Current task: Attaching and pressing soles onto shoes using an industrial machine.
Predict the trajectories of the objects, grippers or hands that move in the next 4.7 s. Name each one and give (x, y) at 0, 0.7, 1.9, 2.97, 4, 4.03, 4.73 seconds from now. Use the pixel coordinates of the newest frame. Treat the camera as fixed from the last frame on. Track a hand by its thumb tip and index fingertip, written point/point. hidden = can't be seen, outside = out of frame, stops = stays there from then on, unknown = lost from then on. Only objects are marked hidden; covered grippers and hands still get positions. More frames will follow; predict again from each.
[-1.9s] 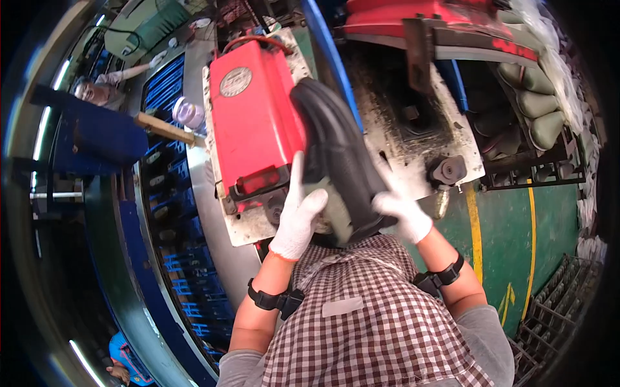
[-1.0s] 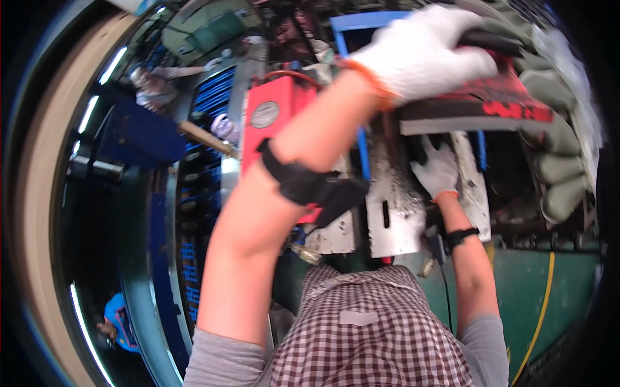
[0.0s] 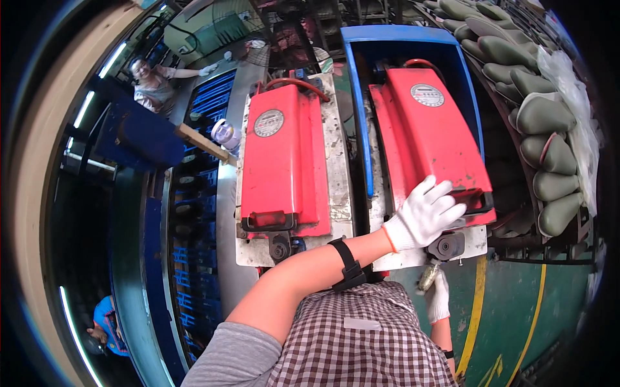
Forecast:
brass-handled latch lever: (428, 276) (472, 252) (459, 243) stops
left hand: (443, 224)/(461, 206) (423, 228)/(442, 217) (310, 233)/(300, 229) (310, 233)/(295, 231) stops
right hand: (440, 271)/(431, 267) (485, 248)/(487, 242) (469, 221)/(472, 226) stops

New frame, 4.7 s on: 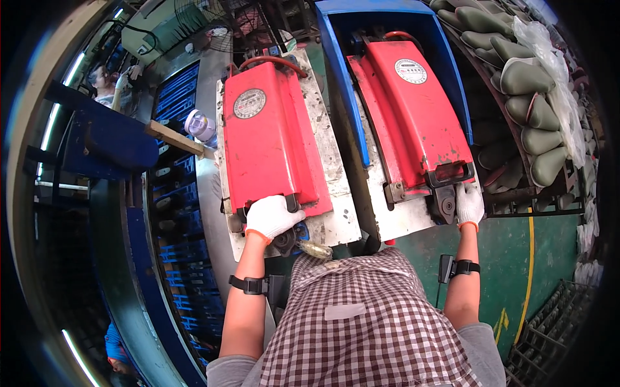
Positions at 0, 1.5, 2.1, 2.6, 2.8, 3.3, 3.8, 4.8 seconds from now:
red press lid with worn gray badge: (269, 137) (269, 137) (269, 137) (269, 137) (269, 137) (267, 136) (265, 138) (224, 124)
brass-handled latch lever: (314, 250) (314, 250) (314, 250) (314, 250) (314, 250) (311, 245) (288, 258) (275, 268)
left hand: (304, 214)/(288, 215) (303, 215)/(293, 212) (303, 214)/(293, 212) (305, 212)/(291, 210) (306, 213)/(288, 211) (312, 213)/(288, 209) (313, 211)/(291, 206) (220, 239)/(209, 219)
right hand: (460, 182)/(462, 188) (460, 182)/(462, 188) (460, 182)/(462, 189) (469, 184)/(465, 189) (411, 199)/(410, 201) (311, 254)/(321, 255) (284, 278)/(298, 286) (281, 165)/(284, 137)

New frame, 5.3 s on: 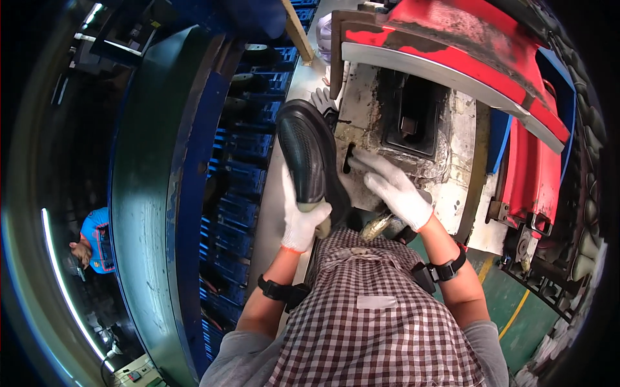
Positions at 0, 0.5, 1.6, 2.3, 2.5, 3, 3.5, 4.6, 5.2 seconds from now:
red press lid with worn gray badge: (460, 53) (460, 53) (460, 53) (460, 53) (460, 53) (460, 53) (460, 53) (441, 95) (422, 98)
brass-handled latch lever: (376, 226) (376, 226) (376, 226) (376, 226) (376, 226) (376, 226) (376, 226) (383, 223) (429, 221)
black shoe on green last: (312, 163) (296, 185) (235, 147) stops
black shoe on green last: hidden hidden (227, 178) (247, 207) (294, 192) (403, 153) hidden hidden hidden
left hand: (326, 206)/(301, 163) (306, 229)/(271, 188) (215, 178)/(212, 185) (237, 212)/(238, 206) (273, 214)/(279, 193) (377, 163)/(371, 142) (435, 182)/(448, 115) (438, 180)/(422, 166) (435, 184)/(426, 175)
right hand: (365, 179)/(355, 154) (307, 164)/(303, 140) (403, 191)/(405, 189) (399, 190)/(402, 190) (379, 198)/(379, 174) (422, 150)/(424, 123) (384, 111)/(398, 100) (393, 239)/(383, 227) (437, 225)/(438, 214)

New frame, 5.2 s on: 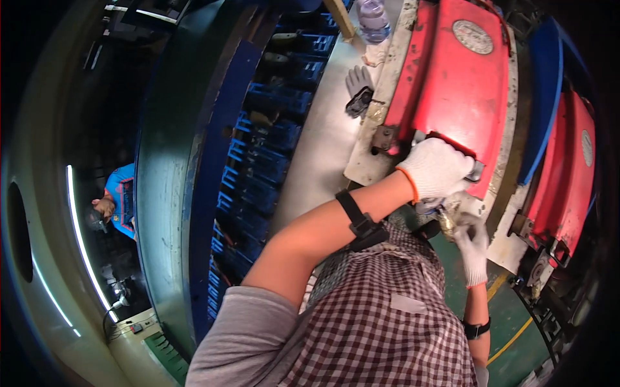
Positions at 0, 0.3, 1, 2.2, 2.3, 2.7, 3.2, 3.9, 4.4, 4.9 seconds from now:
red press lid with worn gray badge: (457, 87) (473, 83) stops
brass-handled latch lever: (448, 223) (443, 212) (434, 213) stops
brass-handled latch lever: (538, 287) (538, 287) hidden (543, 278) (540, 280) (529, 276) (511, 285) (518, 289) stops
black shoe on green last: hidden hidden hidden hidden hidden hidden hidden (556, 199) (530, 254) (475, 251)
black shoe on green last: (263, 120) (263, 120) (268, 100) (282, 81) (282, 81) (282, 81) (282, 81) hidden hidden hidden
left hand: (461, 183)/(454, 172) (344, 120)/(338, 104) (281, 99)/(265, 104) (538, 235)/(558, 221) (541, 252)/(560, 241) (545, 256)/(554, 250) (548, 251)/(548, 251) unknown
right hand: (457, 229)/(461, 218) (451, 223)/(453, 211) (454, 229)/(457, 222) (547, 266)/(553, 260) (551, 278)/(556, 275) (540, 272)/(539, 267) (500, 289)/(516, 279) (550, 194)/(569, 186) (519, 291)/(513, 246) (492, 268)/(475, 237)

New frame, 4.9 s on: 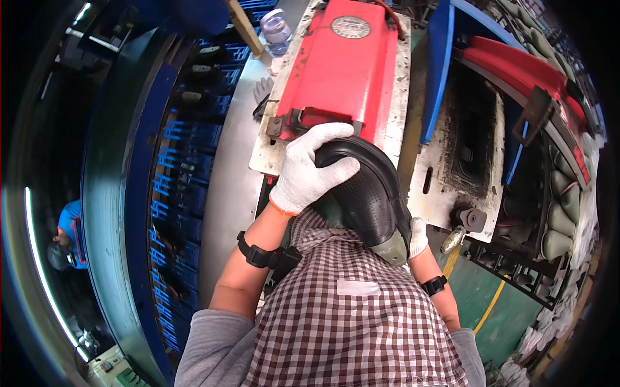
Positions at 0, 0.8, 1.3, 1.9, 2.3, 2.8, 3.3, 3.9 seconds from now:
red press lid with white badge: (533, 92) (533, 92) (533, 92) (533, 92) (533, 92) (533, 92) (533, 92) (536, 113)
black shoe on green last: (368, 198) (221, 170) (194, 131) (193, 129) (193, 129) hidden hidden hidden
black shoe on green last: hidden hidden hidden (177, 210) (184, 208) (296, 140) (473, 137) (473, 132)
left hand: (354, 166)/(345, 130) (212, 176)/(227, 169) (192, 126)/(195, 127) (170, 197)/(175, 201) (179, 214)/(184, 212) (286, 192)/(291, 155) (459, 93)/(438, 21) unknown
right hand: (411, 222)/(386, 199) (281, 176)/(276, 152) (330, 182)/(324, 159) (337, 180)/(328, 161) (338, 181)/(326, 162) (322, 221)/(326, 154) (464, 148)/(486, 133) (461, 149)/(483, 133)

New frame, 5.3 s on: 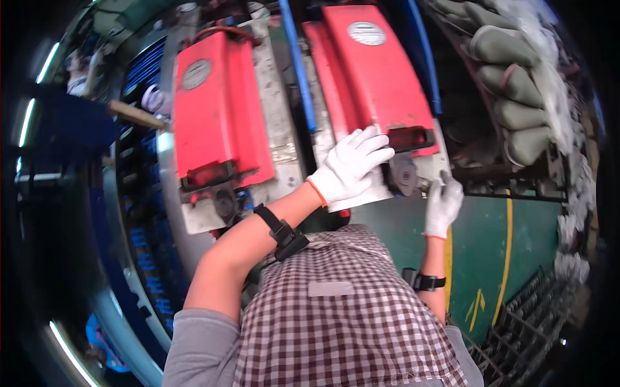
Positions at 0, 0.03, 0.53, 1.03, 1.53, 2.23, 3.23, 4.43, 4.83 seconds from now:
brass-handled latch lever: (423, 187) (423, 185) (417, 176) stops
left hand: (367, 170)/(389, 152) (358, 170)/(378, 150) (243, 180)/(229, 174) (252, 178)/(237, 177) (253, 178)/(238, 177) (249, 178)/(233, 178) (250, 179)/(237, 177) stops
right hand: (439, 179)/(447, 171) (436, 177)/(442, 169) (425, 152)/(429, 156) (431, 154)/(438, 151) (433, 154)/(440, 151) (430, 152)/(436, 155) (431, 152)/(438, 151) (430, 154)/(433, 157) (429, 154)/(431, 158)

